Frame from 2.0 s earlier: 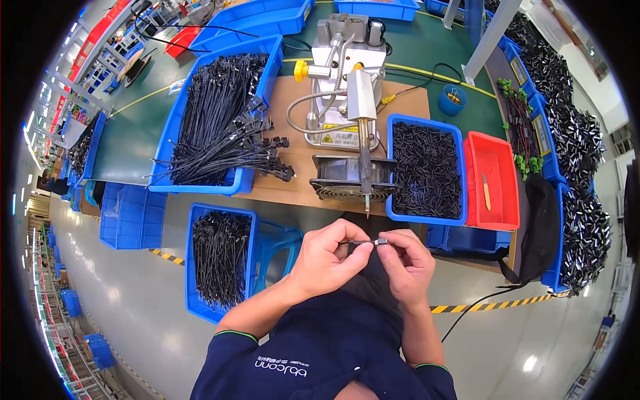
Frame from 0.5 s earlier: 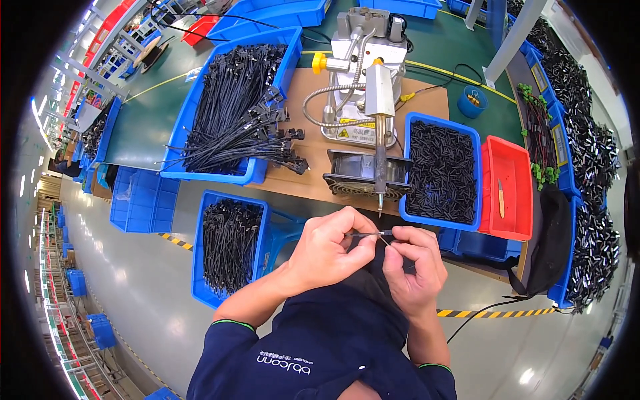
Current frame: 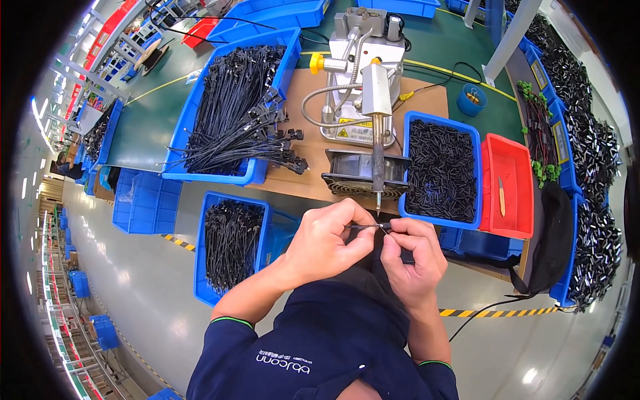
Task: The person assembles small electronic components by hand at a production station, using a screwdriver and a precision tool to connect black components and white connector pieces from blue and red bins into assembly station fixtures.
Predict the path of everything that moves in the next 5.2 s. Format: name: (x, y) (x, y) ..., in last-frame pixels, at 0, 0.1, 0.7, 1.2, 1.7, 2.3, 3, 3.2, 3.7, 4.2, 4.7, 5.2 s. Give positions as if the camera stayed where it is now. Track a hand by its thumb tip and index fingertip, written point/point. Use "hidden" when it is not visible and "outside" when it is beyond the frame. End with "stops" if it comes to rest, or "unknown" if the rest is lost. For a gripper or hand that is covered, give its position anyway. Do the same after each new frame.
black cable with connector: (364, 226) (362, 224) (362, 215) (362, 215) (361, 216) (366, 240) (257, 220) hidden hidden hidden hidden hidden
left hand: (367, 233)/(361, 225) (367, 231)/(360, 224) (365, 222)/(357, 215) (365, 222)/(358, 214) (366, 223)/(359, 216) (363, 246)/(361, 243) (258, 224)/(255, 225) (225, 227)/(222, 227) (236, 149)/(234, 143) (250, 125)/(246, 124) (239, 124)/(240, 119) (251, 118)/(250, 121)
right hand: (383, 237)/(394, 237) (383, 235)/(394, 235) (382, 229)/(393, 229) (380, 227)/(391, 226) (381, 232)/(391, 232) (390, 252)/(399, 236) (433, 192)/(441, 187) (432, 187)/(435, 185) (436, 187)/(440, 187) (438, 186)/(437, 178) (433, 188)/(434, 183) (432, 186)/(434, 183)

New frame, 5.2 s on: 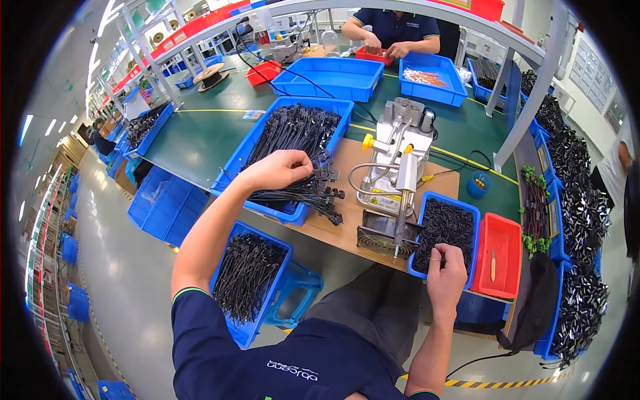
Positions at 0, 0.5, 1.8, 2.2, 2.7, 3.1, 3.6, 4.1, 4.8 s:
black cable with connector: hidden (325, 162) (388, 303) (390, 303) (394, 304) (396, 306) stops
left hand: (309, 171)/(306, 173) (318, 162)/(312, 166) (378, 306)/(383, 306) (384, 306)/(386, 305) (388, 307)/(390, 307) (390, 308)/(393, 308) (394, 313)/(397, 311) stops
right hand: (436, 252)/(438, 249) (437, 251)/(439, 250) (405, 304)/(405, 296) (407, 305)/(408, 297) (409, 307)/(411, 299) (407, 309)/(409, 302) (411, 313)/(415, 307) (420, 309)/(422, 302) (405, 312)/(410, 310)

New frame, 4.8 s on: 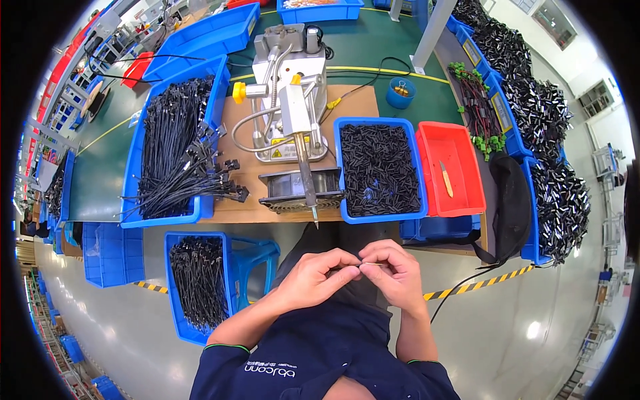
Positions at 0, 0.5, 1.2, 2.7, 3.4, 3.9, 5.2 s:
black cable with connector: (354, 265) (343, 263) (342, 256) (317, 252) (310, 243) (306, 233) (305, 236)
left hand: (352, 272)/(354, 267) (343, 268)/(342, 265) (341, 265)/(342, 266) (322, 256)/(318, 252) (315, 246)/(312, 241) (309, 237)/(304, 233) (310, 239)/(306, 236)
right hand: (361, 270)/(366, 264) (439, 216)/(437, 212) (358, 264)/(361, 254) (349, 260)/(356, 257) (331, 247)/(339, 245) (327, 238)/(336, 237) (325, 243)/(333, 240)

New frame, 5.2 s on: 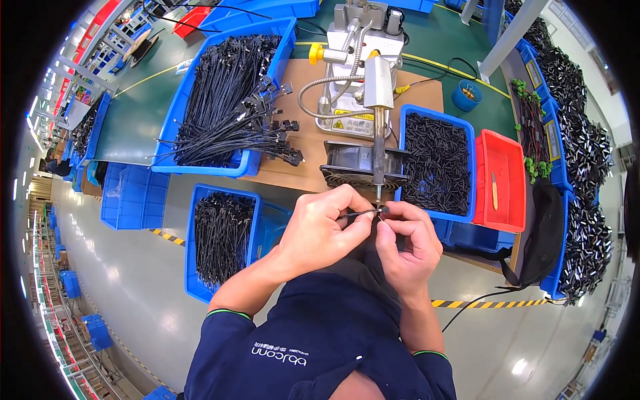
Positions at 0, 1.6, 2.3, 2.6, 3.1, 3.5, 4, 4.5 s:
black cable with connector: hidden hidden hidden (275, 92) (177, 30) (367, 254) (388, 242) (378, 245)
left hand: (364, 218)/(359, 214) (216, 221)/(212, 218) (235, 111)/(235, 106) (278, 96)/(272, 94) (172, 66)/(175, 66) (356, 259)/(359, 252) (381, 248)/(379, 243) (374, 251)/(373, 249)
right hand: (376, 225)/(386, 224) (435, 184)/(437, 183) (449, 209)/(450, 210) (439, 215)/(442, 217) (428, 225)/(432, 222) (383, 254)/(386, 247) (400, 244)/(398, 233) (389, 249)/(388, 242)

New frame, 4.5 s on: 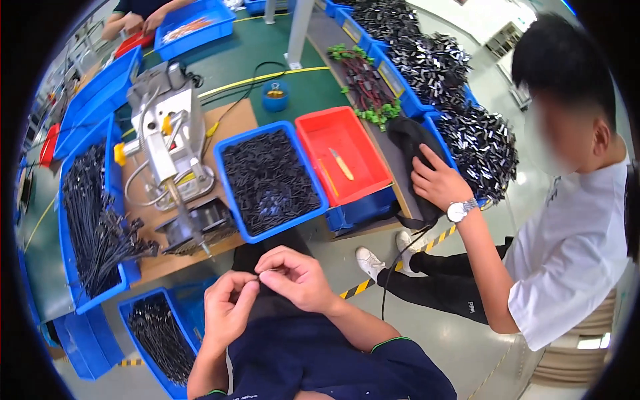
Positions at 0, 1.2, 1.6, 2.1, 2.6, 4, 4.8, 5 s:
black cable with connector: (254, 279) (265, 280) (263, 283) (269, 284) (265, 286) (257, 278) (244, 275) (235, 276)
left hand: (255, 286)/(254, 284) (262, 286)/(260, 284) (261, 288)/(259, 286) (267, 289)/(263, 288) (258, 290)/(258, 290) (262, 280)/(257, 279) (250, 279)/(247, 277) (241, 279)/(237, 275)
right hand: (264, 277)/(260, 272) (273, 282)/(268, 277) (273, 284)/(268, 280) (352, 206)/(354, 207) (297, 263)/(294, 251) (275, 274)/(272, 264) (274, 271)/(273, 258) (275, 271)/(276, 264)

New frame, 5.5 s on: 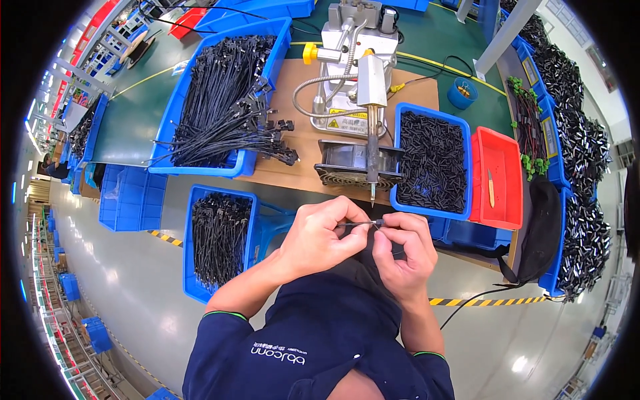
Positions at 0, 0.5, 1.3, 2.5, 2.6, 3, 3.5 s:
black cable with connector: (354, 224) (356, 212) (356, 206) (355, 222) (359, 229) (339, 229) hidden
left hand: (361, 230)/(356, 222) (361, 217)/(355, 209) unknown
right hand: (375, 234)/(382, 232) (375, 223)/(382, 222) (374, 217)/(381, 216) (386, 235)/(391, 227) (378, 241)/(383, 227) (416, 213)/(423, 205) (418, 181)/(423, 179)

